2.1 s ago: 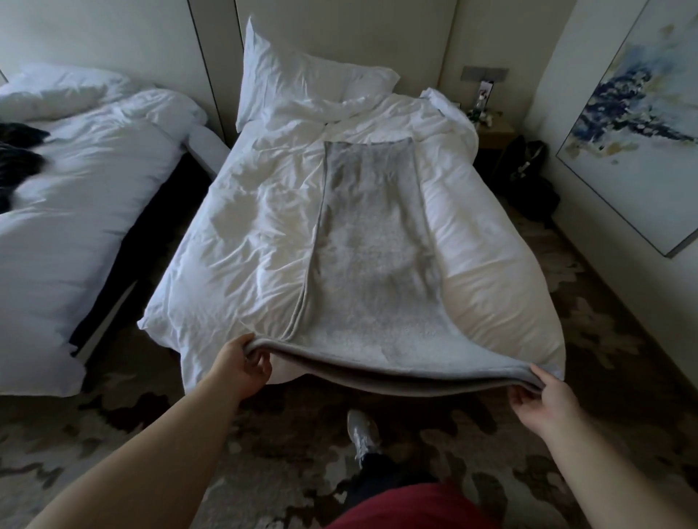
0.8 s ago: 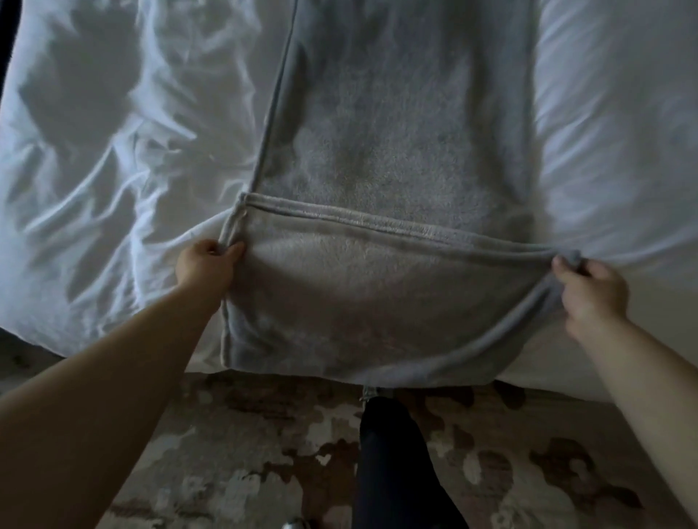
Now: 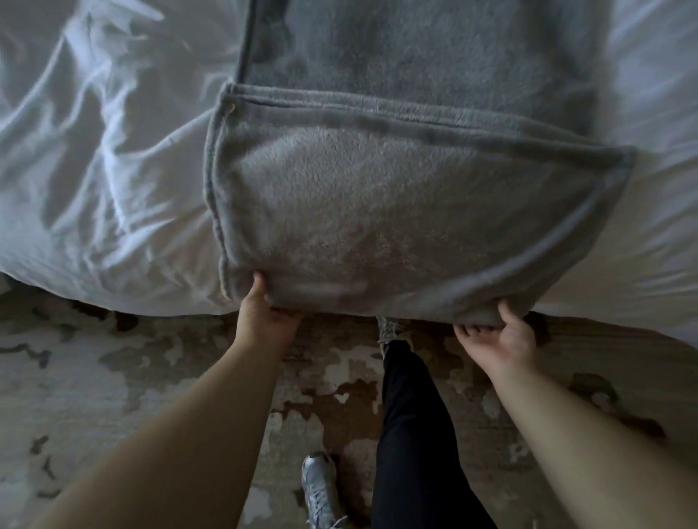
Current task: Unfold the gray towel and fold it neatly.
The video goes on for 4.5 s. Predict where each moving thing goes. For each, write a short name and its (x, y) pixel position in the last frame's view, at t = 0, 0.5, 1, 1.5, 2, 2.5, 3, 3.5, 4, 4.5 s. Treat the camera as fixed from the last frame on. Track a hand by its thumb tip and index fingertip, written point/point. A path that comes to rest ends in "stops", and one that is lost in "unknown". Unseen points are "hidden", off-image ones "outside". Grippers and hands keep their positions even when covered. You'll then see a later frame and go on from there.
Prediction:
gray towel: (409, 164) (417, 68) (403, 167) (351, 429) (395, 331) outside (429, 18) (429, 18) outside outside
left hand: (265, 263)/(291, 274) (165, 271)/(201, 270) outside/(0, 416) outside outside (87, 102)/(186, 126) (226, 200)/(259, 210) (250, 262)/(278, 279) (235, 196)/(269, 211) outside
right hand: (493, 297)/(476, 298) (641, 342)/(633, 319) outside outside outside outside/(681, 135) (576, 211)/(559, 212) (509, 304)/(499, 311) (591, 257)/(585, 252) outside

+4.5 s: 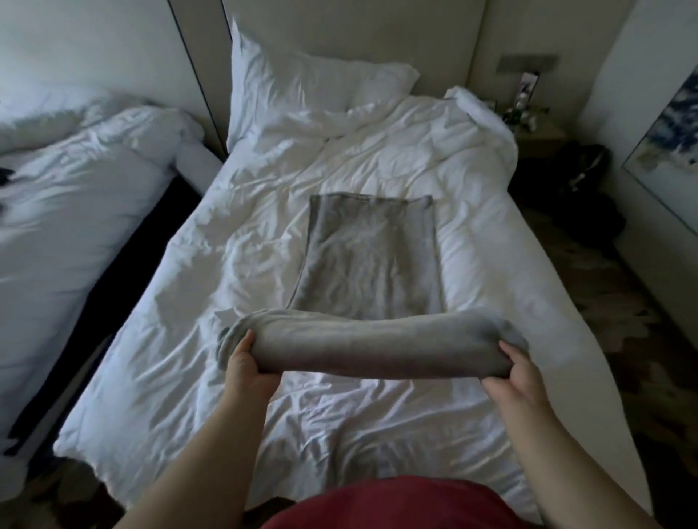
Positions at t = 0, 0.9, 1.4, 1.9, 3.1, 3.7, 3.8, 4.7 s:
gray towel: (371, 305) (362, 390) (347, 414) (329, 435) (364, 311) (364, 311) (363, 311) (320, 409)
right hand: (496, 343)/(492, 335) outside unknown

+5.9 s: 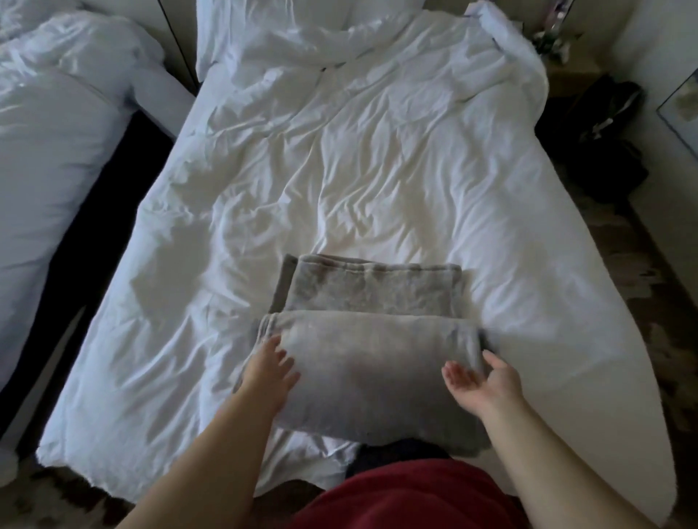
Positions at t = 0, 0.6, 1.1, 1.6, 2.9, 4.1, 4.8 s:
gray towel: (371, 354) (370, 333) (365, 337) (374, 340) (366, 342) (361, 356) (380, 353)
left hand: (281, 334)/(287, 331) (287, 334)/(266, 319) (284, 314)/(268, 312) (324, 277)/(326, 260) (304, 330)/(313, 305) (323, 339)/(327, 328) (399, 367)/(391, 334)
right hand: (477, 349)/(458, 358) (441, 329)/(449, 318) (432, 325)/(442, 324) (404, 281)/(410, 264) (413, 331)/(415, 324) (424, 332)/(429, 340) (484, 351)/(487, 351)

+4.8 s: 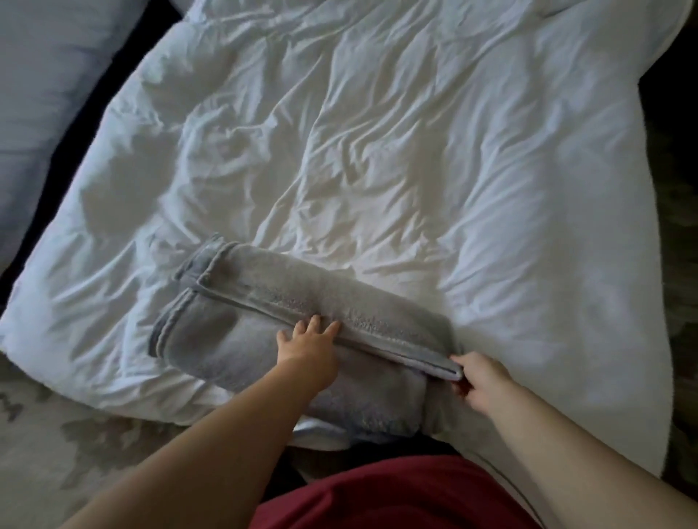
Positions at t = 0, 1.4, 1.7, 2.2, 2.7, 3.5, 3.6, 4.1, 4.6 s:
gray towel: (316, 333) (292, 329) (297, 334) (316, 345) (310, 349) (293, 340) (285, 337) (214, 320) (231, 316)
left hand: (331, 355)/(337, 313) (259, 276)/(260, 253) (261, 295)/(261, 269) (264, 293)/(262, 266) (357, 359)/(365, 329) (346, 368)/(358, 339) (330, 352)/(347, 338) (167, 285)/(188, 295) (205, 340)/(188, 299)
right hand: (445, 359)/(447, 361) (284, 271)/(302, 250) (278, 285)/(294, 265) (383, 333)/(401, 312) (417, 341)/(423, 350) (362, 329)/(363, 338) (344, 322)/(348, 330) (190, 275)/(189, 281) (222, 274)/(241, 237)

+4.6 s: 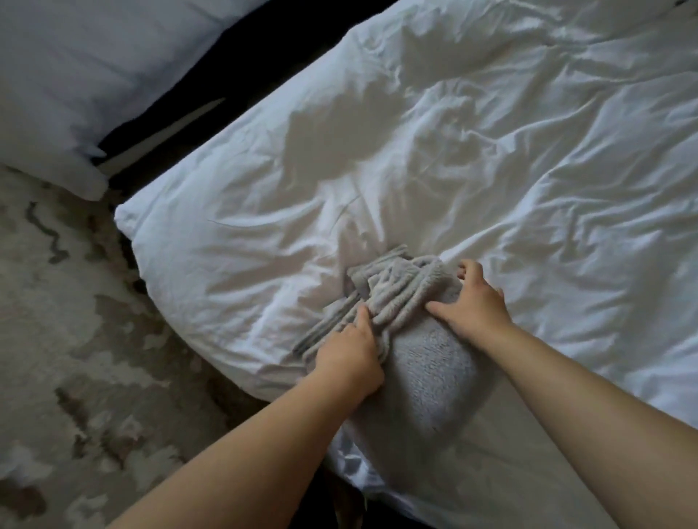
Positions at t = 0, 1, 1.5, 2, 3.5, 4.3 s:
gray towel: (409, 354) (402, 363) (403, 354) (393, 355) (381, 349) (385, 346)
left hand: (371, 366)/(361, 302) (406, 285)/(399, 294) (404, 318)/(403, 288) (377, 322)/(382, 297) (403, 324)/(379, 296) (372, 342)/(355, 314)
right hand: (423, 305)/(453, 270) (421, 278)/(434, 285) (418, 276)/(426, 248) (397, 308)/(390, 280) (404, 306)/(395, 272) (391, 303)/(386, 269)

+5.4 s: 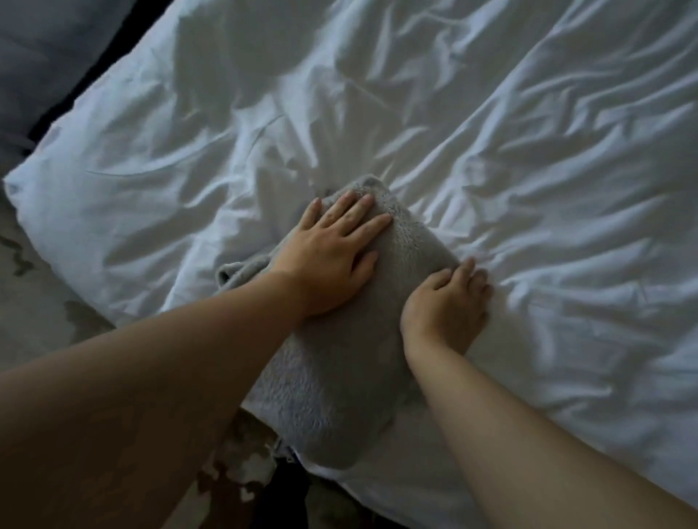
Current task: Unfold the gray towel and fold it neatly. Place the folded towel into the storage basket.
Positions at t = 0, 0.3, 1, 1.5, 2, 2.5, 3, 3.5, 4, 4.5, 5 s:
gray towel: (349, 322) (351, 320) (354, 306) (350, 313) (341, 309) (352, 299) (339, 309) (356, 317) (132, 106) hidden hidden
left hand: (374, 249)/(386, 208) (367, 259)/(378, 221) (362, 261)/(370, 227) (366, 255)/(378, 220) (303, 293)/(336, 259) (312, 292)/(336, 263) (322, 269)/(301, 242) (341, 278)/(304, 272) outside/(42, 43) unknown
right hand: (454, 271)/(480, 256) (442, 279)/(463, 266) (421, 272)/(447, 260) (442, 269)/(462, 259) (340, 353)/(388, 328) (346, 349)/(387, 327) (368, 343)/(421, 351) (383, 346)/(403, 336) (236, 9)/(297, 89) unknown

